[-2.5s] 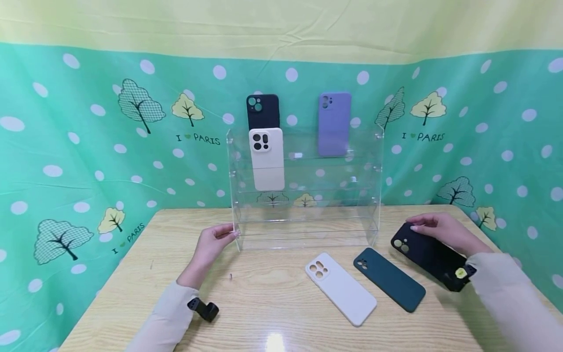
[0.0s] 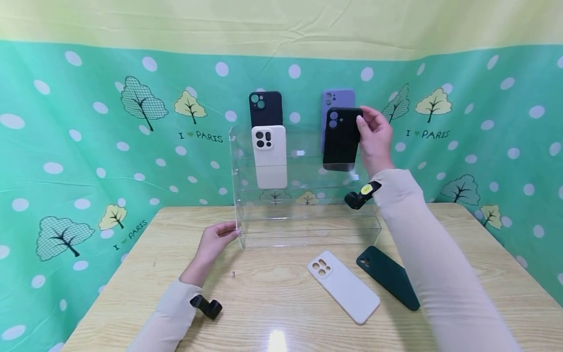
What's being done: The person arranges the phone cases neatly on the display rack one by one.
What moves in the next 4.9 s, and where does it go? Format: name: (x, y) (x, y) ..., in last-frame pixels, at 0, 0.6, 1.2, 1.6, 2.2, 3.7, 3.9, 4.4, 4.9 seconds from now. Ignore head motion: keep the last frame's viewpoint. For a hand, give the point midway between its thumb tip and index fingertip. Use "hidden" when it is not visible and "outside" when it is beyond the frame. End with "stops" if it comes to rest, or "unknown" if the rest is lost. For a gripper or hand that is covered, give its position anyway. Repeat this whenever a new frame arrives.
black phone case: (341, 140) (338, 153) stops
dark green phone case: (388, 278) (388, 278) (388, 278) (388, 278) (388, 278) (391, 279) (391, 279) (392, 280) (381, 257)
right hand: (356, 109) (351, 123) (353, 133) (360, 133) (363, 198) (367, 259) (366, 256) (368, 249) (367, 227)

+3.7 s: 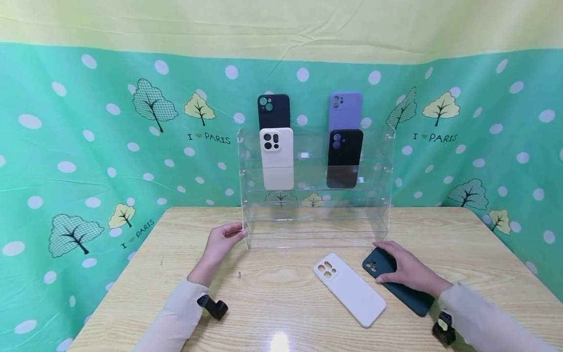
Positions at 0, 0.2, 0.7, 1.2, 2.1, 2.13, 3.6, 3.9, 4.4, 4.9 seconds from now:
dark green phone case: (398, 283) (398, 282) (398, 283) (388, 260) (320, 206) (317, 205) (278, 176) (278, 185) (278, 192) (277, 193)
right hand: (372, 262) (372, 259) (374, 252) (373, 230) (323, 179) (320, 177) (286, 153) (287, 163) (287, 173) (287, 174)

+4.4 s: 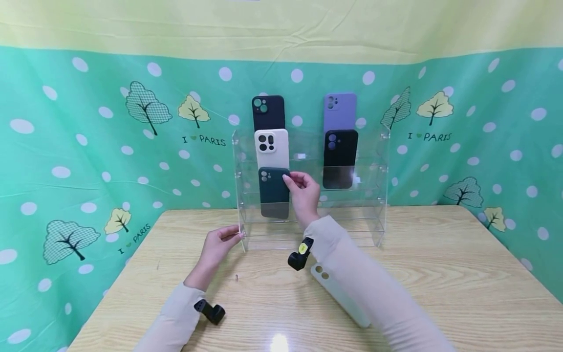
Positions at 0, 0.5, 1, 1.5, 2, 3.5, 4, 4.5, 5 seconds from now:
right hand: (283, 174) (282, 175) (283, 177) (291, 201) (324, 262) (322, 278) (318, 281) (319, 266) (324, 256)

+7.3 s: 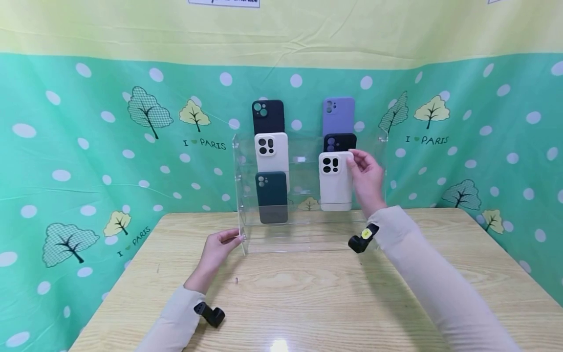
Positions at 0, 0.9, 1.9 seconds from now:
white phone case: (335, 181) (337, 191) (338, 193)
right hand: (347, 153) (350, 164) (354, 166)

